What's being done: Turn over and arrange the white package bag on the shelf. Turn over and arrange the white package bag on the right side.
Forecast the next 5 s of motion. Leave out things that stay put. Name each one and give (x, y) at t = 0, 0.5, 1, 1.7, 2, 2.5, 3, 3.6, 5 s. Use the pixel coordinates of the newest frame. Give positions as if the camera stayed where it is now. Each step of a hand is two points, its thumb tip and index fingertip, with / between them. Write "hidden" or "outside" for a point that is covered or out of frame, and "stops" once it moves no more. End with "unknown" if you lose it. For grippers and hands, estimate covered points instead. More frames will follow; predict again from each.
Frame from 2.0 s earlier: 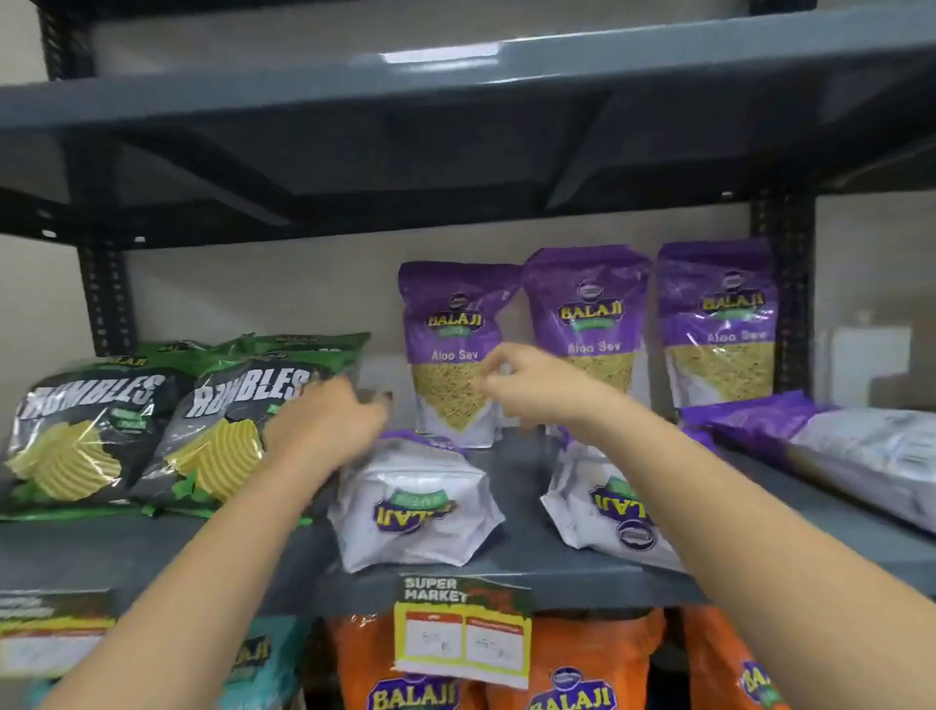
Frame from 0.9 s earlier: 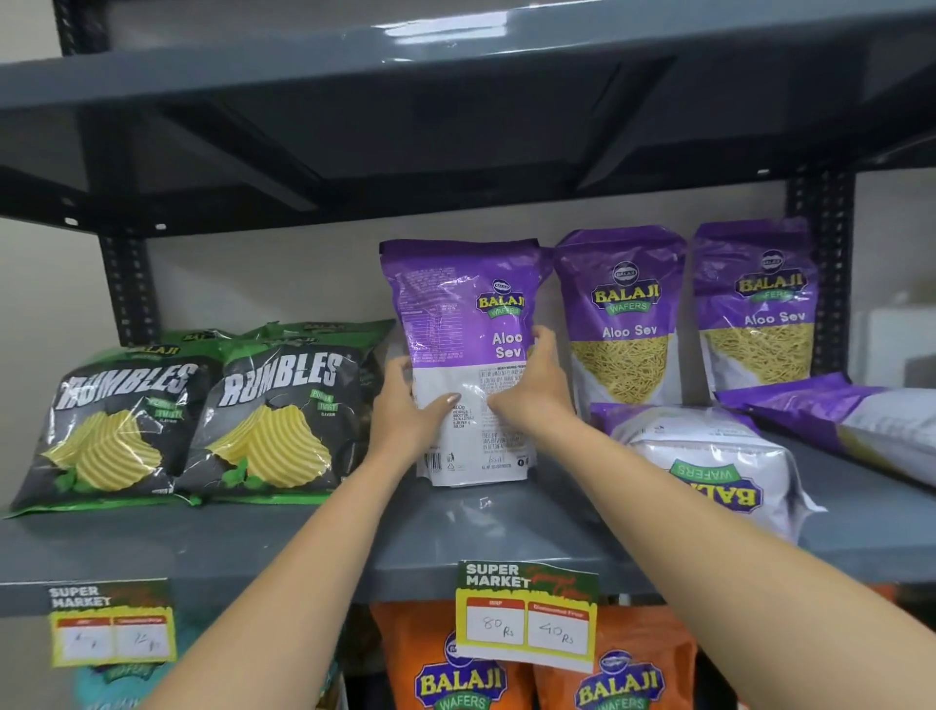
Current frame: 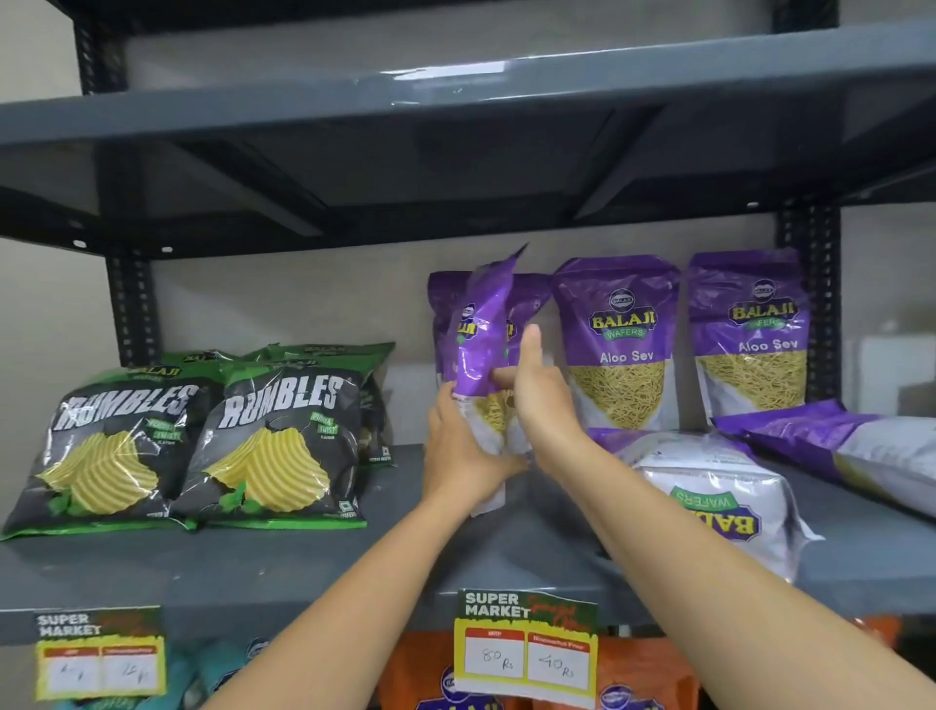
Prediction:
purple and white Aloo Sev bag: (481, 381) (453, 378) (453, 376) (448, 387) (443, 396) (429, 399) stops
purple and white Aloo Sev bag: (702, 490) (702, 490) (702, 490) (702, 490) (702, 490) (702, 490) (684, 491) (682, 416) (657, 369)
left hand: (536, 458)/(468, 391) (446, 450)/(439, 421) (417, 415)/(426, 408) (403, 421)/(423, 428) (392, 436)/(413, 440) (348, 428)/(328, 391) (660, 420)/(625, 443) (656, 393)/(607, 373) (764, 409)/(660, 392)
right hand: (534, 327)/(487, 372) (487, 361)/(486, 360) (501, 355)/(498, 365) (486, 360)/(482, 368) (490, 362)/(483, 374) (570, 325)/(560, 346) (719, 436)/(736, 462) (710, 376)/(729, 348) (679, 387)/(687, 391)

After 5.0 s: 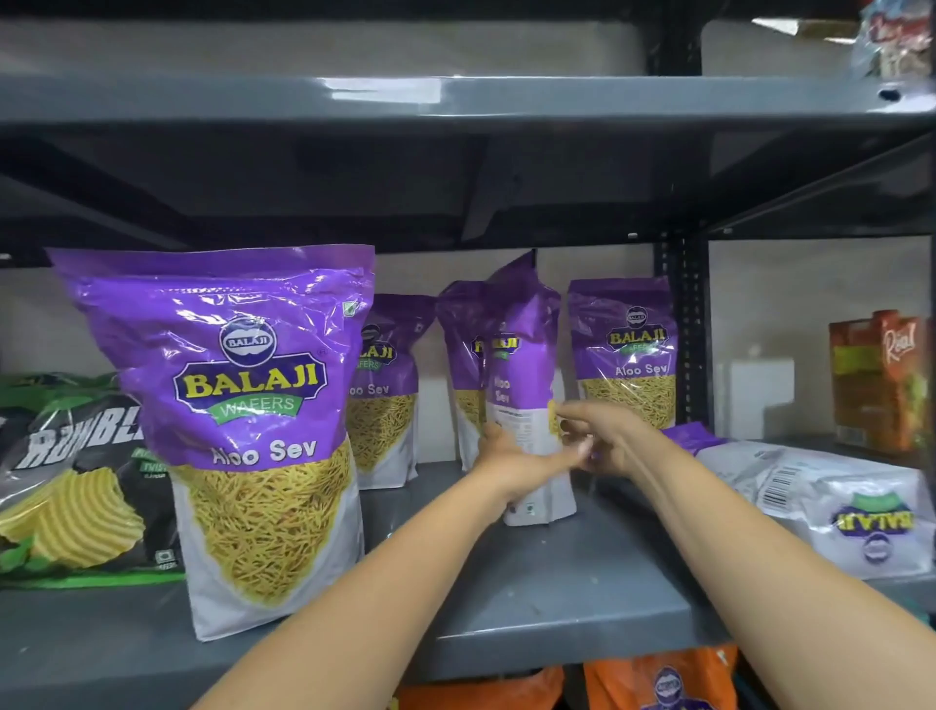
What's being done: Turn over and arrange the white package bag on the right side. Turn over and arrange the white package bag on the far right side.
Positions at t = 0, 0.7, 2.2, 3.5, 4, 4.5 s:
purple and white Aloo Sev bag: (522, 395) (519, 394) (504, 420) stops
purple and white Aloo Sev bag: (797, 495) (797, 495) (797, 495) (699, 401) (695, 378) (699, 379)
left hand: (599, 440)/(525, 419) (481, 405)/(486, 434) (486, 458)/(447, 431) (694, 428)/(652, 360) (695, 440)/(671, 371) (733, 395)/(683, 399)
right hand: (545, 413)/(553, 417) (541, 409)/(540, 405) (527, 453)/(534, 424) (738, 382)/(747, 380) (784, 359)/(750, 377) (768, 381)/(747, 385)

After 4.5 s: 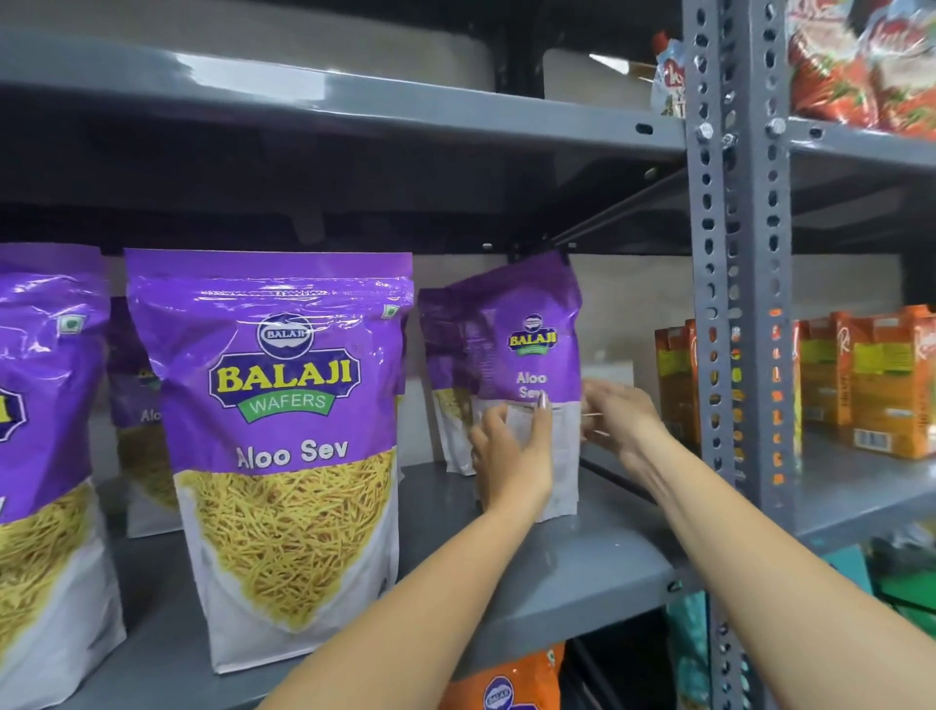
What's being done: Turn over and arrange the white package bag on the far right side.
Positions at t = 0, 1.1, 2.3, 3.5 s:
purple and white Aloo Sev bag: (524, 388) (528, 398) (543, 420) (543, 420)
left hand: (547, 404)/(513, 408) (523, 383)/(480, 389) (289, 562)/(215, 478) outside
right hand: (587, 387)/(569, 392) (577, 372)/(538, 383) (452, 515)/(455, 473) (198, 565)/(202, 528)

